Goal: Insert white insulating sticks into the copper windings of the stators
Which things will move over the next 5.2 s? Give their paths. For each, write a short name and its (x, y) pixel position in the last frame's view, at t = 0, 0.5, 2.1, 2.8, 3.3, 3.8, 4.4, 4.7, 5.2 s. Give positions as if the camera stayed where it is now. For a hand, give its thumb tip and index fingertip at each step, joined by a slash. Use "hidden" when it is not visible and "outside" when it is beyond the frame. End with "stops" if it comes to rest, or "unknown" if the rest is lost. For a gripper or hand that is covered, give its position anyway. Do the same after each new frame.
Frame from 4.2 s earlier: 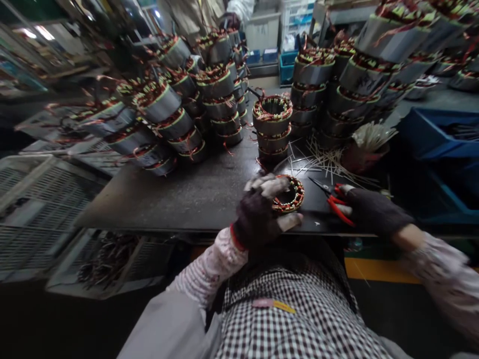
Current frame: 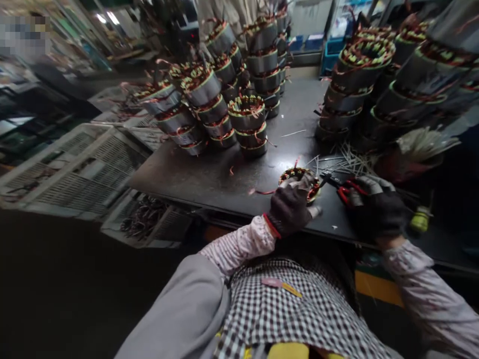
red-handled scissors: (343, 188) (353, 194) stops
white insulating stick: hidden hidden (328, 217) (313, 223) (315, 210) (311, 200) (311, 202) (312, 204) (313, 209)
left hand: (313, 212)/(306, 187) (291, 197)/(299, 191) (306, 205)/(308, 198) (301, 201)/(300, 187) (301, 197)/(303, 192) (307, 202)/(308, 201) (308, 202)/(310, 200) (310, 204)/(312, 201) (308, 208)/(309, 201)
right hand: (345, 192)/(347, 183) (326, 180)/(324, 184) (354, 246)/(340, 234) (319, 270)/(323, 251) (323, 218)/(317, 212) (311, 205)/(310, 204) (314, 207)/(312, 205) (314, 204)/(309, 200) (321, 205)/(324, 209)

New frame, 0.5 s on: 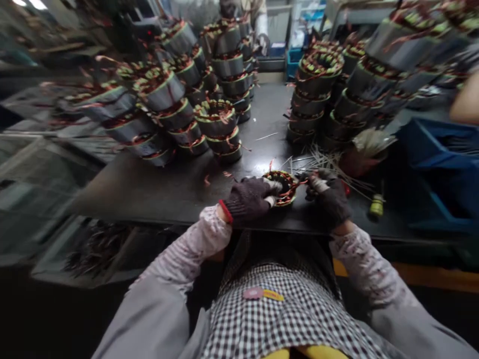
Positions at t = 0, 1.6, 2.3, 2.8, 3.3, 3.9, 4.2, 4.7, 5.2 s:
white insulating stick: hidden (308, 216) (296, 222) (295, 210) (291, 201) (291, 203) (292, 204) (294, 210) (318, 212)
left hand: (272, 200)/(279, 192) (287, 205)/(288, 199) (282, 202)/(280, 189) (282, 198)/(283, 193) (287, 203)/(288, 201) (289, 202)/(290, 201) (290, 205)/(292, 202) (289, 209)/(289, 202) (280, 211)/(276, 194)
right hand: (303, 180)/(301, 183) (334, 241)/(320, 230) (305, 267)/(307, 249) (303, 217)/(297, 212) (292, 205)/(290, 205) (294, 207)/(292, 206) (294, 204)/(289, 200) (300, 205)/(304, 208) (305, 192)/(310, 183)

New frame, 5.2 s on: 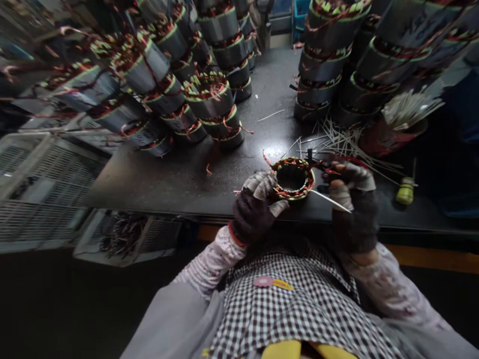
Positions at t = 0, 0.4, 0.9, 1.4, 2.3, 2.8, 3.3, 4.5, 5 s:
white insulating stick: (329, 200) (330, 187) (331, 171) hidden hidden hidden hidden (337, 151) (337, 149)
white insulating stick: hidden hidden hidden (344, 183) (310, 207) (313, 203) (307, 196) (306, 192) (301, 189)
left hand: (286, 199)/(281, 181) (274, 191)/(282, 196) (284, 201)/(289, 196) (298, 193)/(300, 187) (290, 189)/(289, 179) (288, 187)/(287, 179) unknown
right hand: (314, 178)/(321, 167) (288, 183)/(287, 164) (392, 134)/(403, 129) (365, 205)/(369, 208) (322, 229)/(317, 222) (319, 231)/(312, 223) (314, 208)/(307, 205) (305, 193)/(302, 190) (302, 194)/(298, 190)

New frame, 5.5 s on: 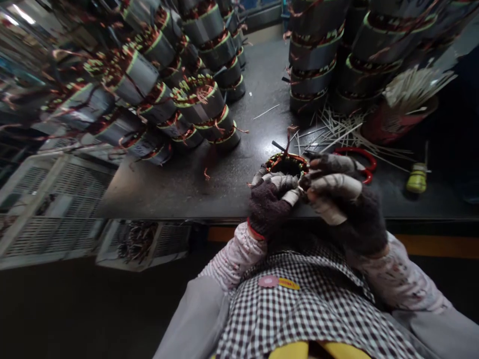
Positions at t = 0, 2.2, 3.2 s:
white insulating stick: hidden (296, 181) (301, 190)
left hand: (296, 187)/(296, 184) (286, 181)/(290, 168) (297, 189)/(301, 185)
right hand: (305, 187)/(300, 186) (307, 216)/(297, 208) (305, 196)/(303, 195)

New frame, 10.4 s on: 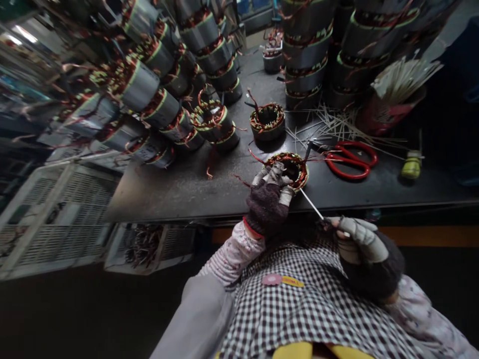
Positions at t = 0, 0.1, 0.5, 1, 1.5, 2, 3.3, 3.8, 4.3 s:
white insulating stick: hidden (307, 205) (301, 192) (299, 192) (297, 190) hidden hidden hidden hidden
left hand: (288, 186)/(289, 180) (289, 186)/(289, 181) (292, 184)/(293, 183) (295, 185)/(294, 186) (296, 188)/(297, 185) (296, 189)/(295, 179) (284, 200)/(298, 194) (292, 187)/(296, 179) (290, 180)/(288, 172)

